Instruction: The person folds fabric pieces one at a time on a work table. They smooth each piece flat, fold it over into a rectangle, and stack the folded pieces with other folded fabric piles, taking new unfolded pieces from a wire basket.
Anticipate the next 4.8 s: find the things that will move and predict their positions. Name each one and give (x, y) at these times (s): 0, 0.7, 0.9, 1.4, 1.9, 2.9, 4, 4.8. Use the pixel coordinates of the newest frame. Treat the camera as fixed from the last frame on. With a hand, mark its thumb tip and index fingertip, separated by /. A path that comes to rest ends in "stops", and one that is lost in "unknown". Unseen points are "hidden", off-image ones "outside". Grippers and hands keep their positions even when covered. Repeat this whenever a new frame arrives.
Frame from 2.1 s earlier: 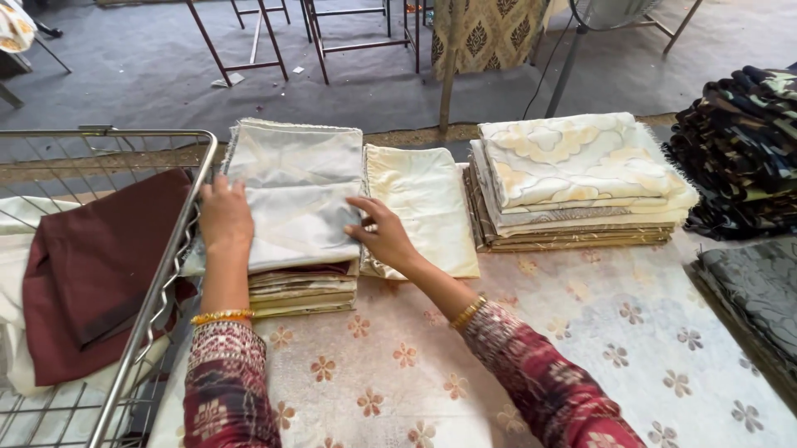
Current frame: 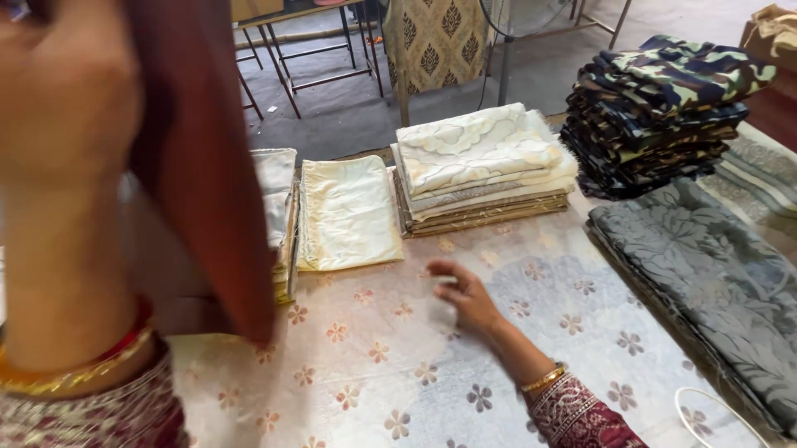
maroon fabric piece: (199, 174) (339, 296) (334, 355) (351, 356) (383, 334) (415, 345) (416, 348) (415, 353)
left hand: (119, 3)/(100, 33) (194, 267)/(176, 207) (193, 320)/(188, 283) (197, 381)/(202, 341) (211, 343)/(206, 299) (293, 350)/(277, 317) (248, 384)/(246, 373) (220, 356)/(215, 329)
right hand: (434, 290)/(429, 264) (532, 282)/(527, 262) (519, 318)/(515, 273) (506, 356)/(492, 301) (620, 308)/(594, 303) (502, 264)/(500, 243) (624, 330)/(615, 318) (593, 289)/(591, 255)

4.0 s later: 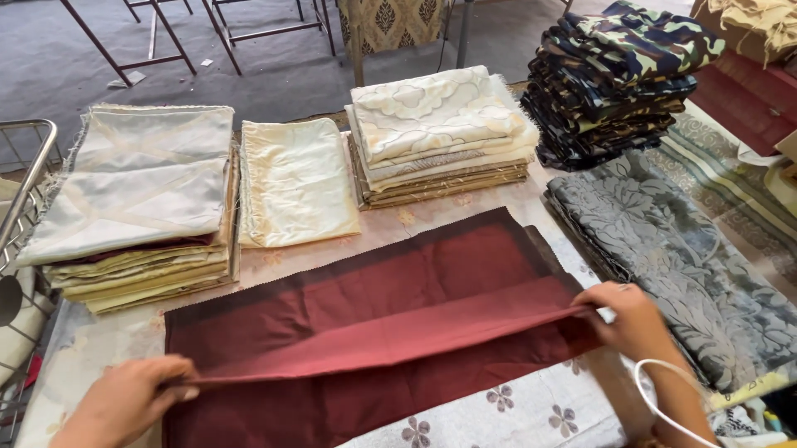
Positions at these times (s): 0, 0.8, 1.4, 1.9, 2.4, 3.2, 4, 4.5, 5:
maroon fabric piece: (380, 339) (379, 342) (386, 353) (400, 366) (411, 382) (392, 347) (398, 339) (403, 343) (399, 338)
left hand: (190, 384)/(187, 371) (155, 352)/(147, 321) (154, 404)/(158, 368) outside outside/(26, 437) (187, 346)/(183, 342) (173, 388)/(154, 343) (212, 389)/(199, 335) (292, 329)/(282, 291)
right hand: (586, 311)/(579, 300) (557, 270)/(557, 235) (621, 301)/(615, 282) (661, 356)/(648, 338) (694, 405)/(689, 368) (568, 268)/(569, 256) (487, 313)/(487, 267) (481, 306)/(482, 265) (502, 277)/(507, 246)

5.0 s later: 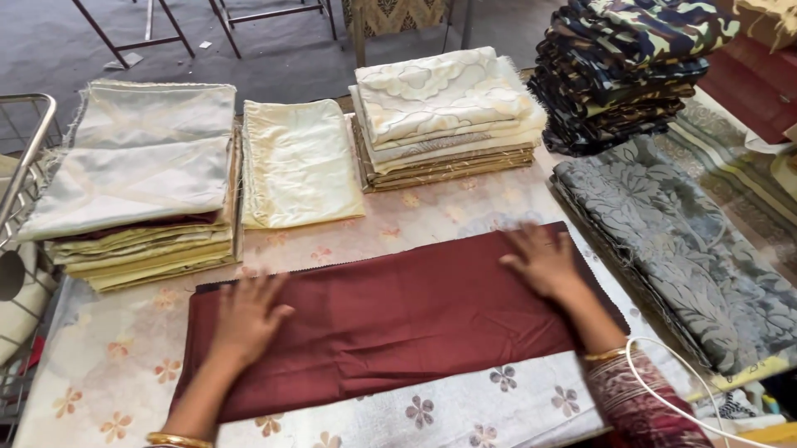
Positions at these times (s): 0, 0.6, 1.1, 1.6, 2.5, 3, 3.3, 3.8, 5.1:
maroon fabric piece: (398, 317) (406, 313) (409, 311) (393, 318) (498, 292) (487, 299) (484, 299) (469, 296) (483, 292)
left hand: (292, 308)/(283, 271) (252, 275)/(241, 273) (385, 336)/(380, 293) (213, 345)/(182, 314) (473, 253)/(462, 177) (448, 225)/(440, 212) (435, 244)/(425, 229) (407, 297)/(410, 270) (493, 362)/(503, 318)
right hand: (501, 258)/(507, 228) (541, 237)/(547, 232) (437, 326)/(423, 282) (528, 262)/(535, 230) (542, 263)/(514, 249) (571, 295)/(584, 254) (565, 297)/(588, 263) (531, 234)/(532, 199) (467, 273)/(463, 238)

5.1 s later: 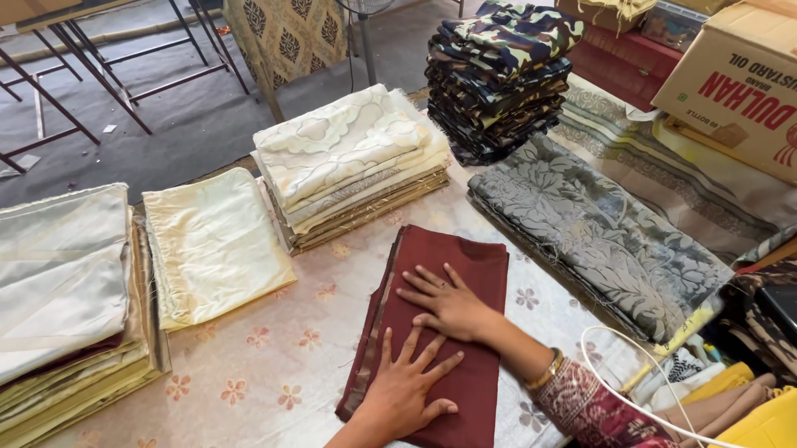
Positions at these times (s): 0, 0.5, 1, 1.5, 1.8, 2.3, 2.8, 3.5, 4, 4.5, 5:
maroon fabric piece: (433, 333) (430, 327) (436, 335) (435, 331) (440, 339) (458, 334) (452, 318) stops
left hand: (459, 408)/(459, 356) (454, 399)/(454, 339) (434, 266)/(418, 229) (403, 302)/(386, 265) (391, 316)/(376, 275) (404, 343)/(400, 295) (402, 331)/(388, 280) (383, 267)/(374, 241) (375, 291)/(364, 265) (369, 278)/(364, 255) (374, 260)/(372, 272)
right hand: (415, 317)/(402, 281) (469, 256)/(476, 233) (452, 281)/(454, 244) (473, 278)/(494, 239) (471, 275)/(476, 226) (503, 331)/(482, 274) (500, 303)/(494, 267) (503, 320)/(501, 280) (500, 307)/(507, 282) (496, 285)/(505, 287) (483, 277)/(490, 260)

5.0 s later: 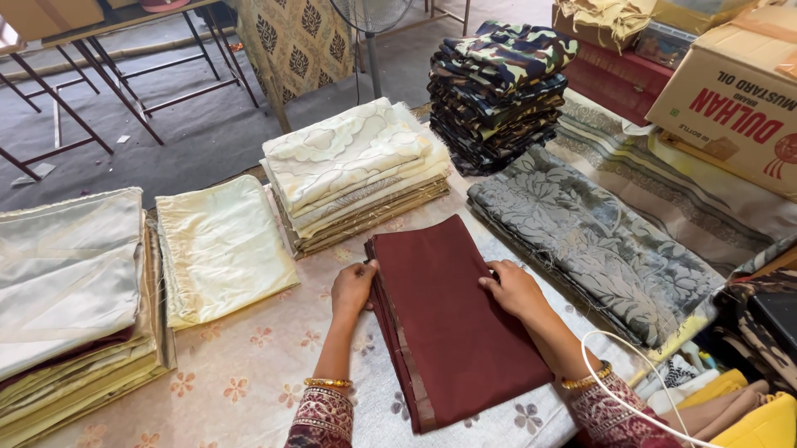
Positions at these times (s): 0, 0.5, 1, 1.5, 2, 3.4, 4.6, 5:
maroon fabric piece: (452, 321) (448, 328) (447, 330) (464, 298) (442, 294) (428, 319) (424, 322) (423, 323)
left hand: (376, 263)/(374, 274) (381, 276)/(373, 287) (379, 273)/(358, 259) (413, 288)/(407, 251) (381, 278)/(350, 252) (376, 319)/(366, 285) (358, 261)/(345, 234) (392, 268)/(388, 247)
right hand: (481, 281)/(489, 264) (478, 279)/(490, 277) (481, 292)/(491, 277) (521, 294)/(513, 256) (508, 294)/(513, 273) (466, 310)/(462, 268) (440, 244)/(454, 245) (420, 255)/(424, 223)

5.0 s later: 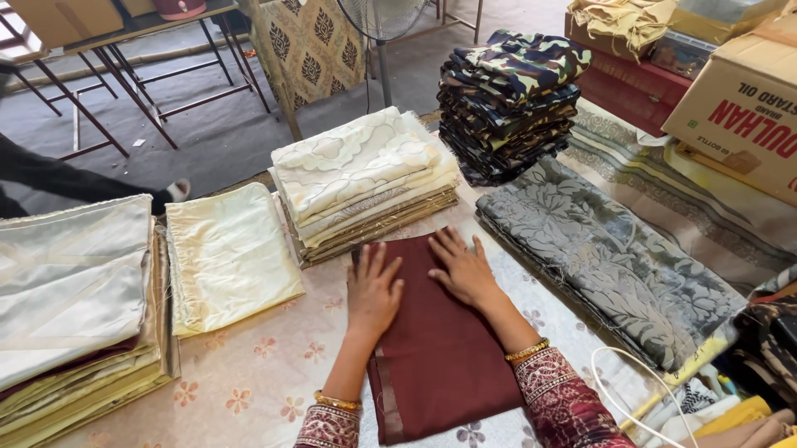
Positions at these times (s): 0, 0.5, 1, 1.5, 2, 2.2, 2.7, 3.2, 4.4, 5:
maroon fabric piece: (433, 339) (433, 337) (432, 336) (431, 334) (431, 329) (430, 331) (428, 334) (433, 333) (435, 332) (449, 340)
left hand: (402, 280)/(398, 259) (409, 288)/(393, 256) (436, 276)/(419, 244) (401, 273)/(381, 244) (388, 330)/(367, 291) (399, 370)/(380, 319) (386, 368)/(371, 326) (376, 314)/(355, 291) (385, 321)/(368, 311) (389, 339)/(395, 342)
right hand: (431, 268)/(435, 235) (430, 274)/(438, 239) (439, 276)/(444, 244) (440, 276)/(445, 243) (466, 318)/(468, 282) (471, 347)/(476, 304) (480, 375)/(488, 329) (476, 315)/(481, 282) (476, 310)/(482, 278) (493, 305)/(490, 286)

